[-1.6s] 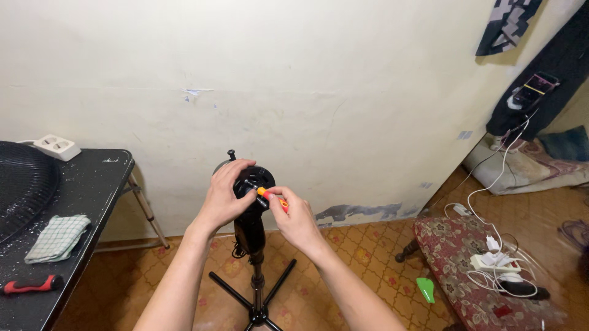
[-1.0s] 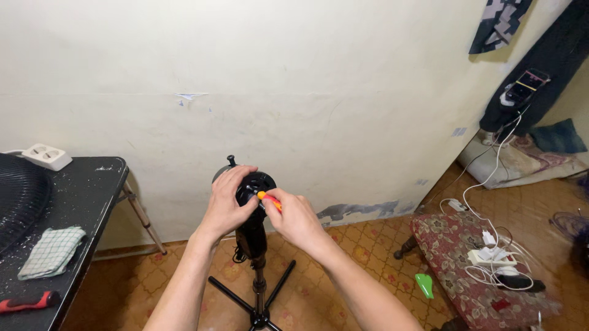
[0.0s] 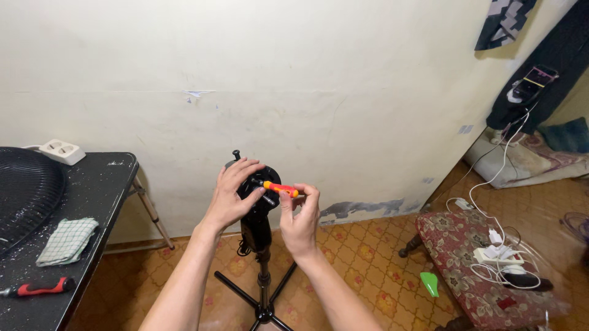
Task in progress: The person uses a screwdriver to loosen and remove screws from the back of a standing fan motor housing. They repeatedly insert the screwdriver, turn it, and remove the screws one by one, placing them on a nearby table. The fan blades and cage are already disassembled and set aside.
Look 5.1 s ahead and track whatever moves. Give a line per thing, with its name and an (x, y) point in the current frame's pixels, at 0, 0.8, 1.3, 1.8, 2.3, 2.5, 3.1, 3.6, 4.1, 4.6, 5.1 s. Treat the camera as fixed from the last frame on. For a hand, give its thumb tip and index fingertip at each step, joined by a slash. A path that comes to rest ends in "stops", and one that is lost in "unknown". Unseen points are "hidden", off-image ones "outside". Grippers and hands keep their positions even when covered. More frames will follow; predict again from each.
red and yellow screwdriver: (274, 188) (268, 191) (270, 190) (268, 191) stops
left hand: (262, 192)/(261, 167) (258, 189)/(250, 163) (257, 189)/(249, 165) (258, 189)/(250, 165) (257, 188)/(249, 165) (256, 188)/(249, 165) (257, 190)/(249, 167) (256, 190)/(249, 167) (255, 190)/(247, 166) (246, 190)/(256, 176) (247, 188)/(256, 176)
right hand: (284, 192)/(296, 185) (279, 203)/(280, 190) (283, 193)/(285, 181) (275, 197)/(277, 178) (282, 202)/(274, 185) (277, 199)/(271, 177) (268, 203)/(268, 188) (266, 196)/(264, 183) (269, 199)/(262, 183) (270, 198)/(271, 191) (268, 199)/(265, 185)

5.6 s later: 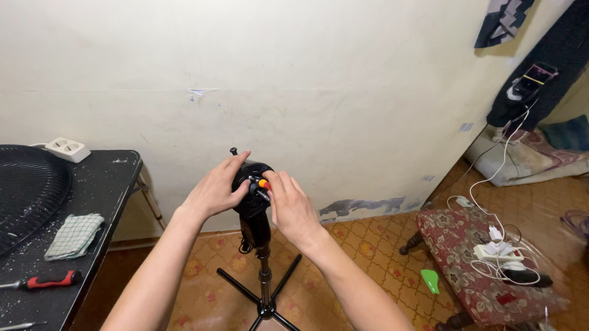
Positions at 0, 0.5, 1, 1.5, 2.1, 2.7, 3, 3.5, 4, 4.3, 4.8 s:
red and yellow screwdriver: (265, 184) (267, 183) (264, 184) (269, 183) (268, 184) (265, 185) (271, 184) (281, 182) (290, 185) (290, 183) (290, 188)
small silver screw: hidden hidden hidden hidden hidden hidden hidden (258, 174) (259, 168) (268, 179) (270, 183)
left hand: (247, 181)/(248, 152) (249, 181)/(245, 157) (245, 184)/(254, 169) (249, 181)/(255, 172) (249, 181)/(255, 172) (245, 182)/(252, 171) (246, 180)/(250, 170) (255, 175)/(254, 171) (256, 169)/(257, 166) (262, 178)/(267, 174) (262, 184)/(270, 181)
right hand: (270, 193)/(266, 174) (268, 189)/(274, 185) (268, 190)/(266, 179) (272, 186)/(274, 179) (273, 188)/(276, 177) (275, 200)/(267, 180) (281, 195)/(276, 181) (297, 194)/(280, 174) (275, 191)/(279, 179) (271, 183)/(271, 178) (275, 184)/(276, 178)

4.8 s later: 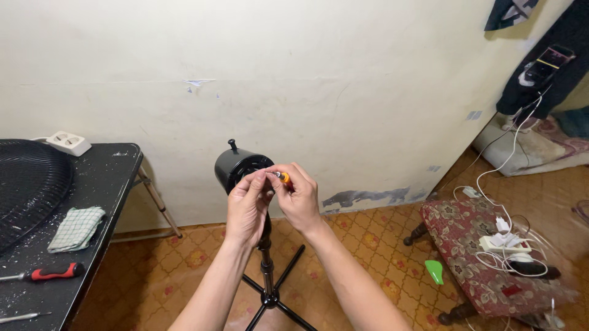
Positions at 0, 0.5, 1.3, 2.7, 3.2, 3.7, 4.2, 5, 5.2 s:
red and yellow screwdriver: (285, 178) (260, 206) (289, 223) (293, 221) (295, 219) (249, 218) (284, 197) (205, 211) (153, 232)
small silver screw: (266, 174) (254, 188) (235, 211) (234, 207) (234, 209) (244, 205) (255, 200) (167, 228) (80, 261)
left hand: (258, 175)/(266, 172) (199, 179)/(253, 158) (189, 190)/(240, 159) (187, 188)/(240, 157) (186, 188)/(241, 158) (192, 193)/(247, 169) (240, 203)/(245, 183) (163, 245)/(162, 229) (85, 273)/(76, 261)
right hand: (270, 174)/(271, 168) (255, 213)/(251, 203) (276, 217)/(265, 203) (276, 218)/(265, 203) (278, 216)/(268, 205) (243, 225)/(237, 212) (262, 199)/(260, 199) (175, 230)/(175, 218) (120, 251)/(105, 238)

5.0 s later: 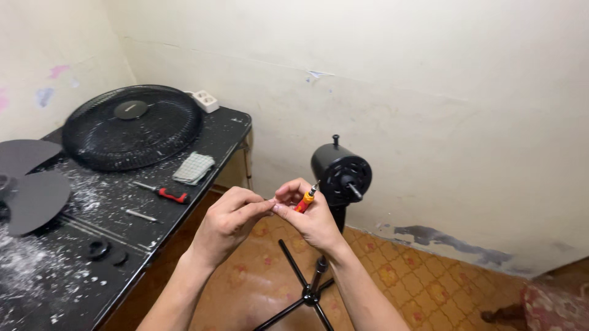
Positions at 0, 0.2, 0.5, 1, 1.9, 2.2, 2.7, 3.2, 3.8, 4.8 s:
red and yellow screwdriver: (306, 200) (259, 200) (193, 207) (164, 216) (167, 220) (166, 219) (166, 220) (209, 207) (313, 203) (330, 223)
small silver screw: (273, 202) (208, 201) (80, 211) (65, 262) (89, 262) (90, 263) (90, 264) (90, 264) hidden hidden
left hand: (265, 216)/(272, 202) (206, 212)/(205, 200) (76, 219)/(74, 210) (65, 263)/(68, 257) (86, 264)/(89, 259) (87, 264)/(88, 260) (87, 265)/(89, 259) (68, 263)/(74, 254) (126, 196)/(127, 194) (315, 238)/(313, 198)
right hand: (276, 206)/(279, 195) (231, 204)/(224, 189) (164, 209)/(155, 205) (147, 221)/(140, 221) (152, 223)/(147, 224) (151, 222)/(146, 222) (151, 224)/(146, 224) (193, 210)/(188, 212) (310, 207)/(301, 198) (325, 229)/(321, 223)

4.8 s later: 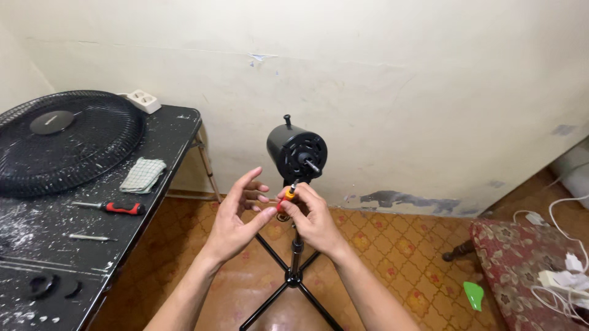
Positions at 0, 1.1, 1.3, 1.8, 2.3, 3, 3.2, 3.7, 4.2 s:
red and yellow screwdriver: (287, 197) (100, 215) (106, 217) (107, 220) (111, 220) (108, 223) (103, 223) stops
thin silver metal tool: (90, 237) (90, 237) (91, 240) (92, 245) (92, 251) (89, 252) (89, 252) (93, 250) (96, 241)
left hand: (274, 213)/(264, 176) (96, 211)/(64, 200) (101, 213)/(90, 205) (95, 219)/(99, 209) (96, 227)/(109, 213) (96, 227)/(105, 215) (93, 224)/(99, 211) (84, 252)/(90, 248) (80, 247)/(93, 234)
right hand: (283, 203)/(279, 198) (243, 181)/(235, 170) (247, 180)/(241, 169) (264, 183)/(258, 174) (274, 185)/(267, 175) (275, 186)/(269, 176) (275, 185)/(268, 176) (293, 175)/(288, 168) (322, 166)/(317, 160)

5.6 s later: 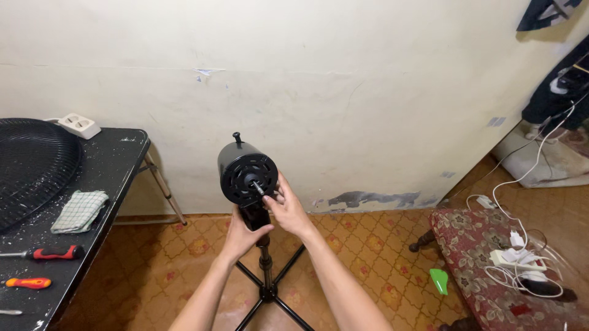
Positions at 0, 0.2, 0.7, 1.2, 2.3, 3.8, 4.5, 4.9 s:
black fan stand with motor housing: (248, 173) (252, 173) (256, 180) (251, 181) (255, 183) (237, 175) stops
thin silver metal tool: (9, 312) (9, 312) (9, 312) (9, 312) (9, 312) (9, 312) (18, 307) (26, 303)
left hand: (271, 225)/(242, 193) (272, 224)/(247, 197) (267, 235)/(252, 203) (263, 234)/(249, 211) (265, 236)/(253, 210) (201, 224)/(194, 197) outside/(16, 300) (11, 312)/(26, 295)
right hand: (265, 197)/(274, 165) (268, 197)/(280, 167) (272, 210)/(284, 174) (255, 217)/(282, 174) (266, 208)/(275, 177) (274, 208)/(273, 201) (190, 242)/(183, 236) (204, 241)/(198, 235)

